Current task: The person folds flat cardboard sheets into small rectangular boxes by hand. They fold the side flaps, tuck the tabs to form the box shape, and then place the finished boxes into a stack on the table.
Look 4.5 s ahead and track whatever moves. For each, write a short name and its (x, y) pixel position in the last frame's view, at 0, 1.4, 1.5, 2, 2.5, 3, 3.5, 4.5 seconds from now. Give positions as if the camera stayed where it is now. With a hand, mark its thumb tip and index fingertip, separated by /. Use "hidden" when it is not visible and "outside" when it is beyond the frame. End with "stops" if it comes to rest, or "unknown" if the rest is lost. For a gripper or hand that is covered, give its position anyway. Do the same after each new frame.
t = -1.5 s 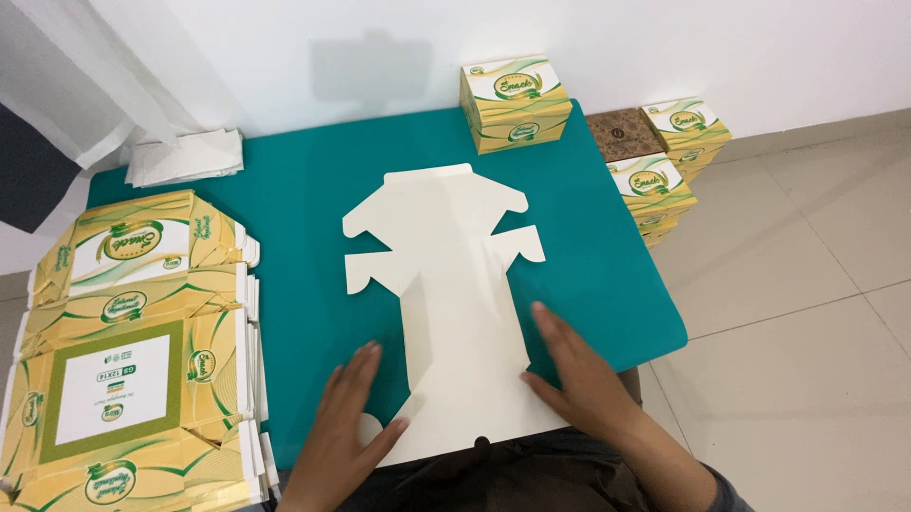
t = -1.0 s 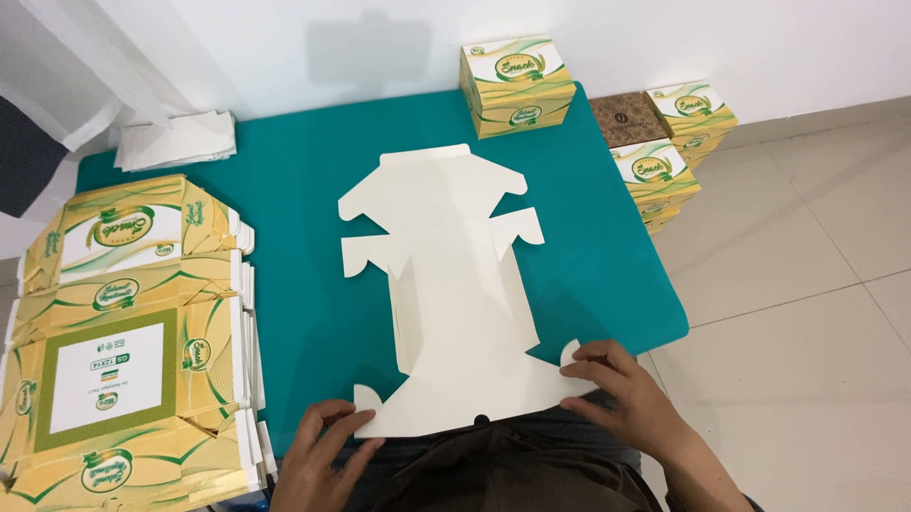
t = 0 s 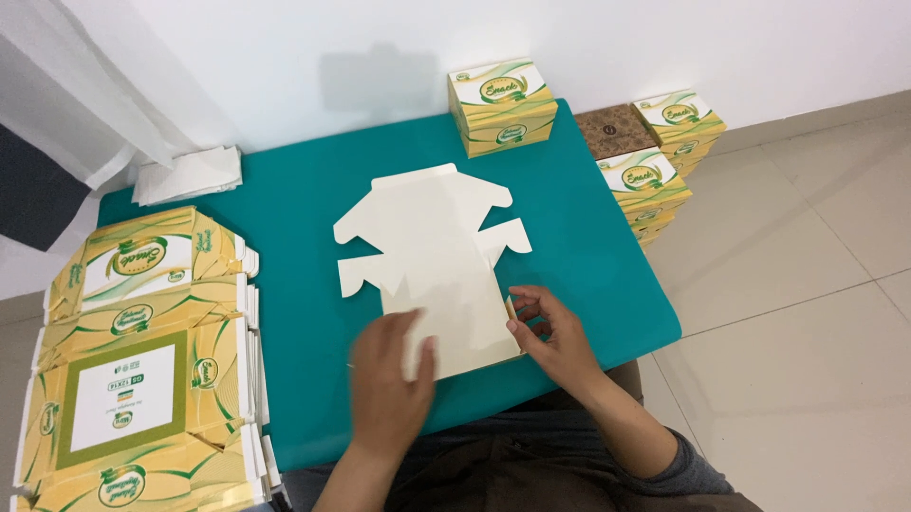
yellow and white cardboard snack box blank: (436, 274) (437, 273) (437, 273) (439, 272) (432, 283) (428, 301) (425, 304) (415, 305)
left hand: (432, 341)/(420, 310) (498, 327)/(493, 294) (496, 326)/(492, 289) (499, 337)/(500, 288) (353, 325)/(359, 289) (447, 356)/(439, 307) (454, 359)/(455, 324) (455, 381)/(447, 331)
right hand: (512, 324)/(510, 292) (501, 324)/(495, 293) (501, 326)/(495, 295) (504, 311)/(506, 286) (520, 366)/(507, 358) (518, 410)/(505, 369) (513, 382)/(517, 377) (561, 311)/(539, 295)

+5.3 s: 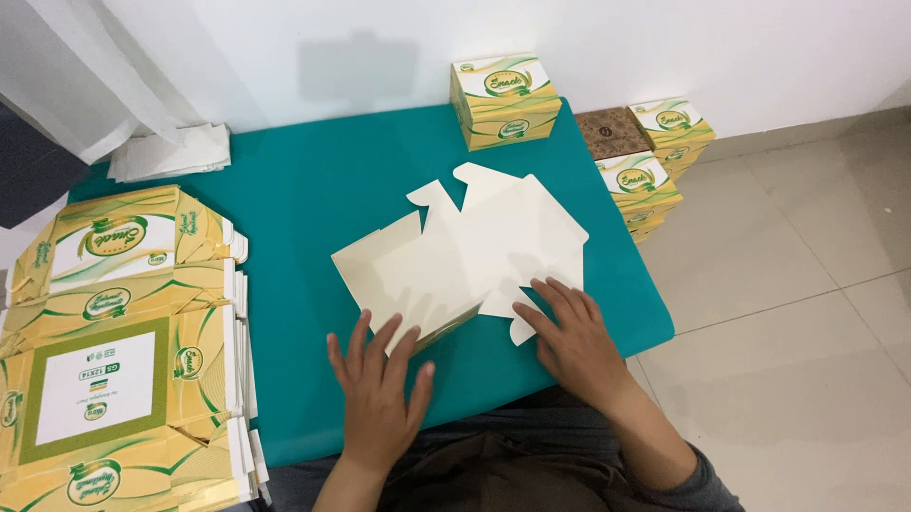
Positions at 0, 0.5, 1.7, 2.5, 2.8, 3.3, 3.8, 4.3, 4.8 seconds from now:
yellow and white cardboard snack box blank: (458, 256) (470, 259) (428, 257) (424, 253) (424, 253) (425, 257) (412, 270) (422, 288) (439, 288)
left hand: (429, 368)/(421, 338) (415, 348)/(423, 347) (346, 359)/(376, 328) (420, 331)/(415, 307) (416, 340)/(425, 316) (435, 365)/(435, 333) (442, 355)/(427, 319) (429, 354)/(448, 324) (474, 390)/(476, 360)
right hand: (538, 336)/(516, 309) (478, 314)/(485, 310) (478, 375)/(465, 340) (476, 368)/(473, 366) (474, 368)/(473, 366) (471, 378)/(464, 358) (484, 400)/(468, 359) (457, 338)/(463, 324) (462, 326)/(491, 354)

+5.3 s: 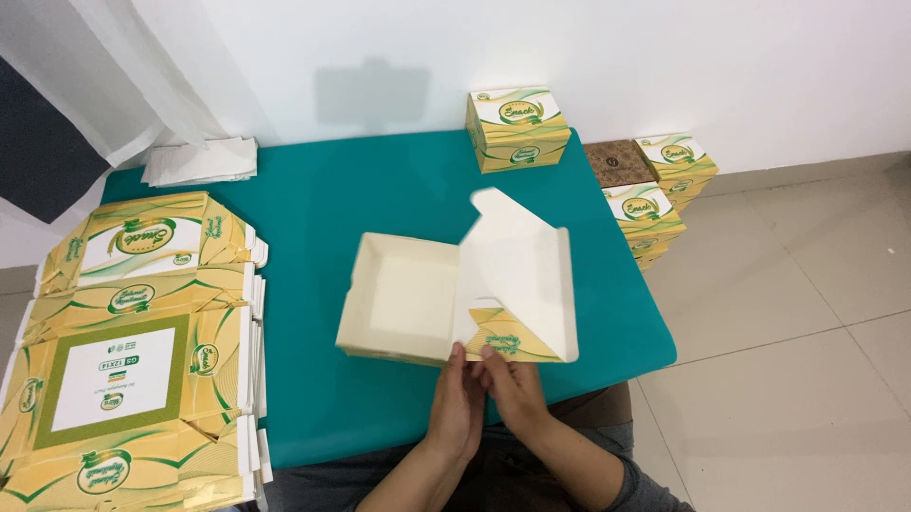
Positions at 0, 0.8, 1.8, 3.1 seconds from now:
yellow and white cardboard snack box blank: (460, 296) (456, 301) (450, 298) (446, 269)
left hand: (454, 345)/(481, 334) (473, 363)/(478, 381) (445, 397)/(442, 405) (458, 348)/(461, 371)
right hand: (497, 345)/(491, 360) (488, 401)/(475, 406) (530, 336)/(533, 370) (491, 356)/(480, 334)

